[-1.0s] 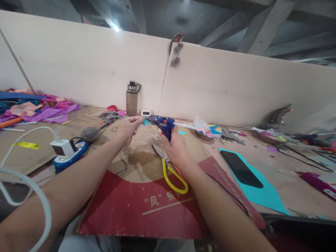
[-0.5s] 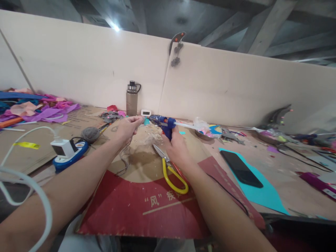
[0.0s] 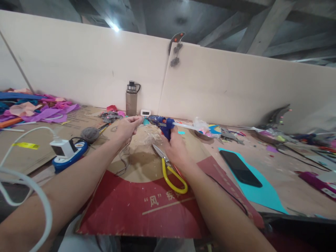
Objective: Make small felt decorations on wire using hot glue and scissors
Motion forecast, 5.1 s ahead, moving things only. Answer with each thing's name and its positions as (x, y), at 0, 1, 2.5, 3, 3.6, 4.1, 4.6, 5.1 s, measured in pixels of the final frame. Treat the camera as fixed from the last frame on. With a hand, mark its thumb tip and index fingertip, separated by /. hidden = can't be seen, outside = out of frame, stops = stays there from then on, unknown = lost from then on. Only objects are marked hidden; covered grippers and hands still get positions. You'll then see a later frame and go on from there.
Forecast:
blue hot glue gun: (164, 124) (164, 124) (167, 130) (178, 147) stops
small teal felt piece with gray yarn: (146, 122) (146, 122) (149, 122) (151, 124) (153, 124) (153, 125) stops
left hand: (144, 119)/(143, 121) (145, 119)/(144, 121) (147, 121)/(147, 122) (147, 122)/(149, 122) (152, 123)/(151, 124) stops
right hand: (163, 134)/(163, 125) (163, 135)/(163, 125) (166, 137)/(167, 138) (150, 129)/(156, 126) (154, 126)/(154, 127) (154, 127)/(153, 130) (155, 127)/(155, 131) (155, 126)/(159, 128)

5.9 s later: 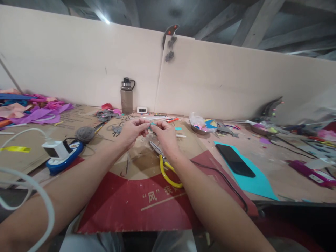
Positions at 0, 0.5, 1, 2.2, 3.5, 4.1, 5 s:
small teal felt piece with gray yarn: (152, 125) (150, 127) (153, 128) (149, 129) (148, 134) stops
left hand: (151, 124)/(149, 126) (150, 124)/(148, 128) (152, 125)/(150, 125) (149, 127)/(146, 128) (149, 131)/(145, 134) (151, 131)/(150, 133) (151, 133)/(150, 131)
right hand: (152, 125)/(153, 126) (152, 125)/(152, 127) (153, 124)/(153, 127) (153, 126)/(152, 127) (152, 129)/(152, 133) stops

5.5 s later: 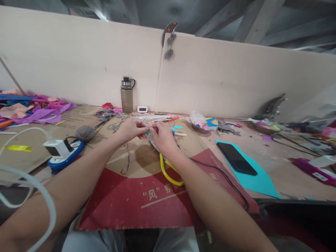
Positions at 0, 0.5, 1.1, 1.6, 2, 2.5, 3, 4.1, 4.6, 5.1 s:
blue hot glue gun: (173, 133) (173, 133) (160, 132) (164, 132) (165, 111) (156, 115) (156, 115) (156, 115) (164, 124) (173, 134)
small teal felt piece with gray yarn: (148, 132) (128, 114) (127, 110) (135, 112) (134, 112) (137, 114) (138, 114) (137, 113) (140, 116) (147, 121)
left hand: (150, 130)/(149, 132) (127, 111)/(127, 112) (125, 106)/(125, 108) (133, 109)/(133, 111) (132, 109)/(132, 111) (134, 111)/(134, 113) (136, 112)/(135, 113) (135, 111)/(134, 112) (138, 114)/(138, 115) (143, 121)/(146, 119)
right hand: (151, 129)/(151, 129) (138, 140)/(133, 142) (162, 128)/(165, 128) (168, 136)/(169, 136) (163, 124)/(162, 117) (156, 128)/(153, 124) (157, 128)/(153, 123) (156, 128)/(153, 124) (162, 133)/(162, 133) (150, 124)/(155, 122)

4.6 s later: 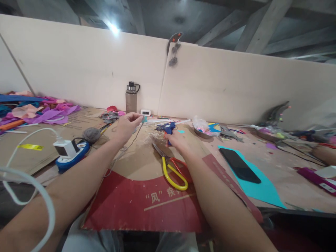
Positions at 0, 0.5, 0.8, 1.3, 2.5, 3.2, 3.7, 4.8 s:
blue hot glue gun: (167, 128) (176, 139) stops
small teal felt piece with gray yarn: (144, 119) (151, 125) (153, 126) (156, 129) (153, 128) (154, 129) stops
left hand: (143, 117)/(143, 118) (148, 124)/(151, 122) (151, 125)/(153, 124) (156, 129)/(156, 129) (153, 127)/(152, 128) (155, 127)/(153, 128) (157, 131)/(157, 129) (157, 128)/(156, 130)
right hand: (165, 136)/(166, 136) (154, 127)/(159, 126) (154, 128)/(157, 126) (158, 127)/(159, 129) (156, 126)/(158, 132) (157, 127)/(159, 126) (159, 129)/(159, 131) (159, 129)/(158, 131)

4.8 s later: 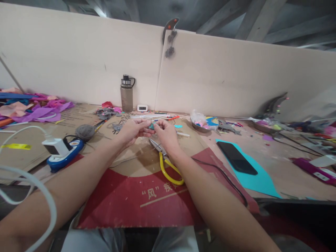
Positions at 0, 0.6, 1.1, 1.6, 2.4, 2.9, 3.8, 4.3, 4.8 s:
blue hot glue gun: (172, 134) (172, 134) (168, 132) (165, 131) (156, 116) (155, 117) (155, 117) (163, 116) (163, 131)
small teal felt piece with gray yarn: (151, 127) (139, 116) (118, 102) (135, 112) (136, 114) (138, 115) (139, 116) (140, 116) (142, 117)
left hand: (152, 123)/(151, 126) (138, 114)/(137, 116) (115, 102)/(117, 102) (133, 110)/(132, 112) (134, 111)/(134, 114) (137, 112)/(137, 115) (138, 113)/(137, 115) (139, 114)/(139, 116) (139, 115)/(139, 116)
right hand: (155, 124)/(154, 127) (148, 129)/(146, 133) (151, 129)/(149, 134) (167, 133)/(167, 135) (155, 127)/(155, 124) (154, 128)/(154, 118) (155, 128)/(154, 119) (160, 124)/(161, 122) (167, 127)/(171, 130)

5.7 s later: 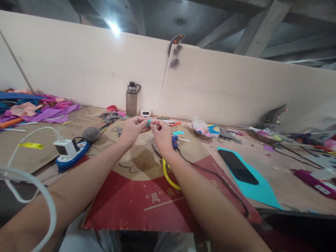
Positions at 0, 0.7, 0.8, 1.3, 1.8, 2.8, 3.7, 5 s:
small teal felt piece with gray yarn: (149, 122) (149, 124) (149, 125) (151, 127) (151, 129) (151, 131) (151, 133) (149, 130)
left hand: (150, 121)/(149, 122) (150, 122)/(149, 124) (151, 122)/(149, 125) (152, 126)/(151, 127) (152, 128)/(151, 130) (152, 130)/(150, 130) (154, 131)/(154, 130) (147, 130)/(148, 130)
right hand: (152, 124)/(150, 124) (152, 124)/(152, 126) (153, 124)/(152, 125) (155, 124)/(154, 125) (154, 127)/(154, 129) (154, 127)/(154, 129) (155, 128)/(155, 132) (153, 129)/(155, 127)

